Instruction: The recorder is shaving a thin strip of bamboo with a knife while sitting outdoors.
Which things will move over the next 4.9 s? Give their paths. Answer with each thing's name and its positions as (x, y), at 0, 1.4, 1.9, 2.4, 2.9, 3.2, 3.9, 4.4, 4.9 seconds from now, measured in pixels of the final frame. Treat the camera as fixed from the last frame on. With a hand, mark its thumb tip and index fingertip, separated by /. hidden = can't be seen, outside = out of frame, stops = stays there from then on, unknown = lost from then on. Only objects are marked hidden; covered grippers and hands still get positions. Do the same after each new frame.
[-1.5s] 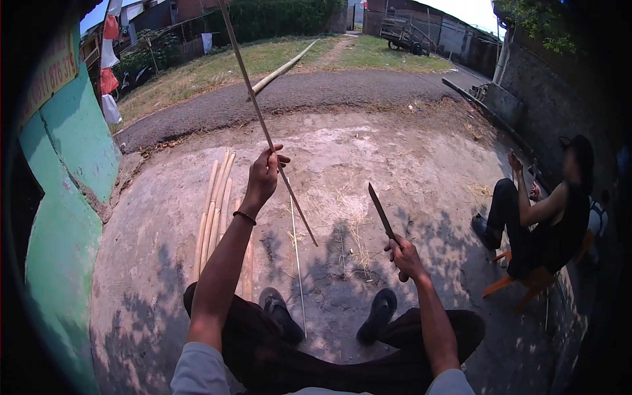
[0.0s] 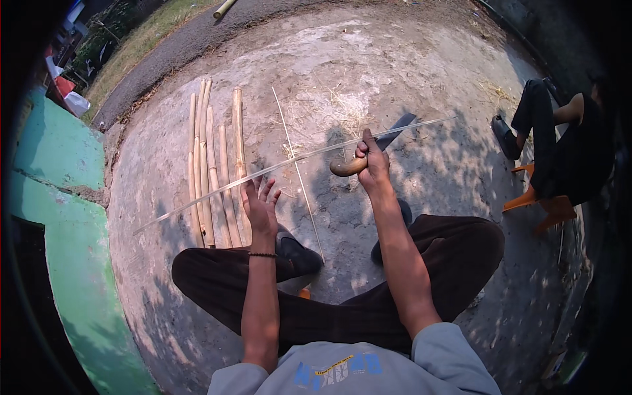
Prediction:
thin bamboo strip: (296, 159) (231, 174) (230, 179) (233, 178) (234, 176) (230, 179) (236, 174) (222, 176) (213, 184)
knife with wooden handle: (379, 144) (271, 176) (276, 184) (300, 183) (330, 176) (336, 177) (345, 176) (309, 172) (295, 167)
left hand: (248, 180)/(248, 173) (209, 183)/(209, 175) (206, 186)/(204, 179) (207, 187)/(206, 178) (201, 182)/(202, 173) (198, 185)/(197, 176) (198, 185)/(198, 179) (208, 180)/(207, 173) (198, 188)/(197, 181)
right hand: (365, 128)/(366, 133) (296, 201)/(290, 172) (305, 211)/(295, 189) (323, 211)/(319, 196) (338, 191)/(335, 178) (348, 191)/(347, 182) (356, 191)/(354, 182) (326, 194)/(317, 174) (323, 200)/(312, 170)

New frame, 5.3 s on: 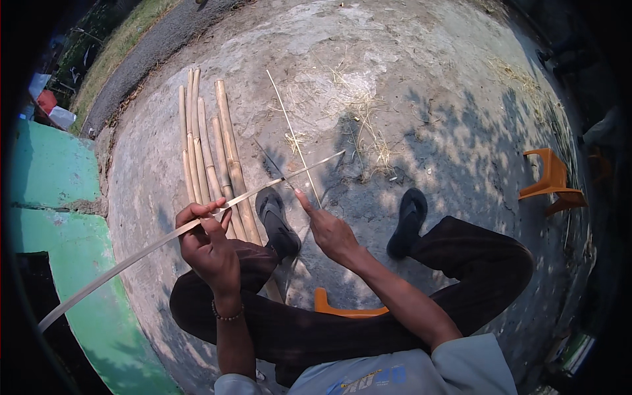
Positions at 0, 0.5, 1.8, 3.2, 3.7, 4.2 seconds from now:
thin bamboo strip: (219, 208) (221, 211) (230, 206) (233, 199) (232, 193) (226, 194)
knife with wooden handle: (287, 182) (271, 187) (292, 190) (348, 172) (353, 172) (361, 173)
left hand: (206, 211)/(204, 205) (201, 214)/(198, 207) (195, 213)/(192, 207) (188, 205)/(184, 201) (181, 204)/(178, 201) (180, 204)/(174, 198)
right hand: (313, 218)/(301, 187) (301, 231)/(291, 197) (315, 223)/(304, 196) (368, 191)/(350, 171) (368, 191)/(352, 172) (378, 193)/(370, 172)

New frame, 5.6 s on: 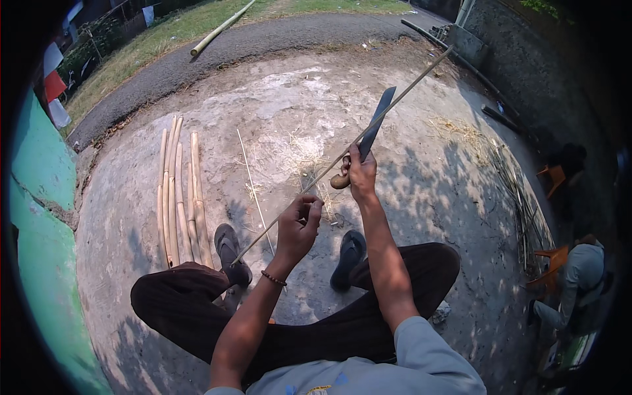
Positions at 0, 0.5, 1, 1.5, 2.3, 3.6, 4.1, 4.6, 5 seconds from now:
thin bamboo strip: (341, 156) (290, 167) (181, 192) (166, 222) (201, 210) (202, 198) (197, 198) (208, 184) (211, 187)
knife with wooden handle: (368, 138) (384, 166) (313, 184) (269, 199) (230, 216) (255, 211) (271, 211) (282, 200) (282, 202)
left hand: (321, 203)/(319, 199) (240, 174)/(239, 158) (125, 205)/(133, 197) (132, 231)/(136, 221) (94, 226)/(124, 230) (109, 203)/(140, 213) (105, 208)/(137, 216) (106, 184)/(139, 198) (99, 191)/(129, 199)
right hand: (353, 142)/(351, 147) (377, 156)/(375, 161) (312, 185)/(305, 193) (285, 221)/(279, 192) (259, 243)/(245, 217) (277, 238)/(264, 214) (288, 235)/(277, 212) (294, 224)/(286, 202) (301, 222)/(292, 204)

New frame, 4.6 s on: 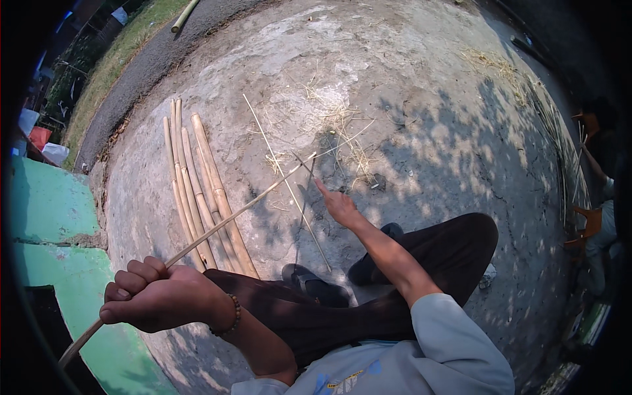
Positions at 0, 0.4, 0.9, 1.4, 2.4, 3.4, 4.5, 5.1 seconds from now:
thin bamboo strip: (205, 236) (215, 219) (216, 220) (214, 226) (195, 236) (205, 241) (214, 234) (210, 239)
knife with wooden handle: (311, 173) (312, 171) (305, 160) (294, 174) (255, 181) (285, 192) (306, 175) (276, 184)
left hand: (96, 312)/(134, 297) (96, 305)/(127, 291) (97, 300)/(119, 291) (96, 304)/(113, 300) (100, 314)/(125, 298) (117, 329)/(147, 309) (110, 318)/(141, 303) (110, 326)/(136, 316)
right hand: (330, 197)/(316, 175) (336, 191)/(323, 171) (329, 184)/(314, 163) (323, 193)/(305, 174) (292, 207)/(269, 176) (318, 222)/(298, 195) (324, 196)/(308, 175) (311, 200)/(289, 179)

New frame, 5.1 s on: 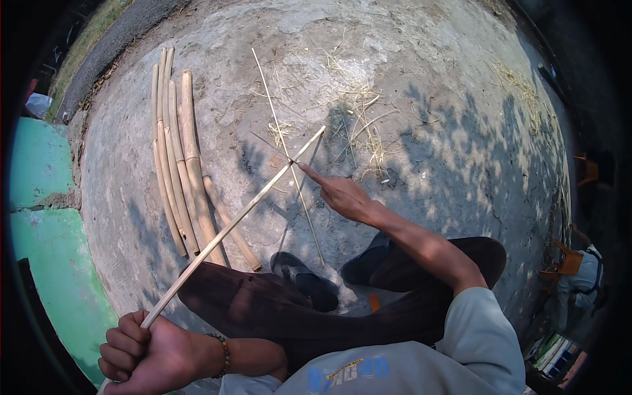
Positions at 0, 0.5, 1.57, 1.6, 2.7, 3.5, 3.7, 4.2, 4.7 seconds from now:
thin bamboo strip: (212, 245) (219, 252) (188, 309) (190, 305) (207, 263) (210, 251) (207, 256) stops
knife with wooden handle: (290, 160) (344, 133) (286, 177) (287, 190) (341, 164) (338, 161) (319, 162) (323, 164) (308, 177)
right hand: (328, 186)/(309, 157) (363, 153)/(345, 132) (322, 201)/(305, 175) (325, 204)/(308, 179) (346, 189)/(347, 165) (341, 183)/(337, 163) (340, 181)/(331, 162) (336, 183)/(332, 164) (339, 187)/(328, 168)

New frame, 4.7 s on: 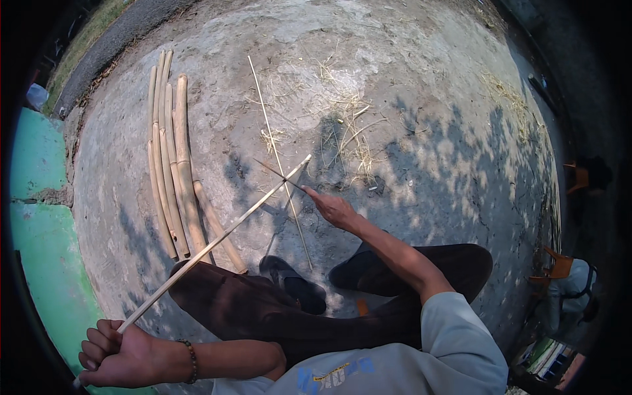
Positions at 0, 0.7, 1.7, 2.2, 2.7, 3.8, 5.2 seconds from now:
thin bamboo strip: (197, 258) (193, 254) (192, 289) (192, 309) (216, 338) (181, 358) (327, 193)
knife with wooden handle: (294, 185) (314, 177) (337, 175) (384, 165) (345, 207) (305, 195) (432, 167)
right hand: (324, 195)/(313, 176) (342, 193)/(331, 177) (348, 184)/(344, 173) (389, 174)/(385, 157) (351, 223)/(347, 203) (315, 236)/(312, 221) (437, 163)/(419, 165)

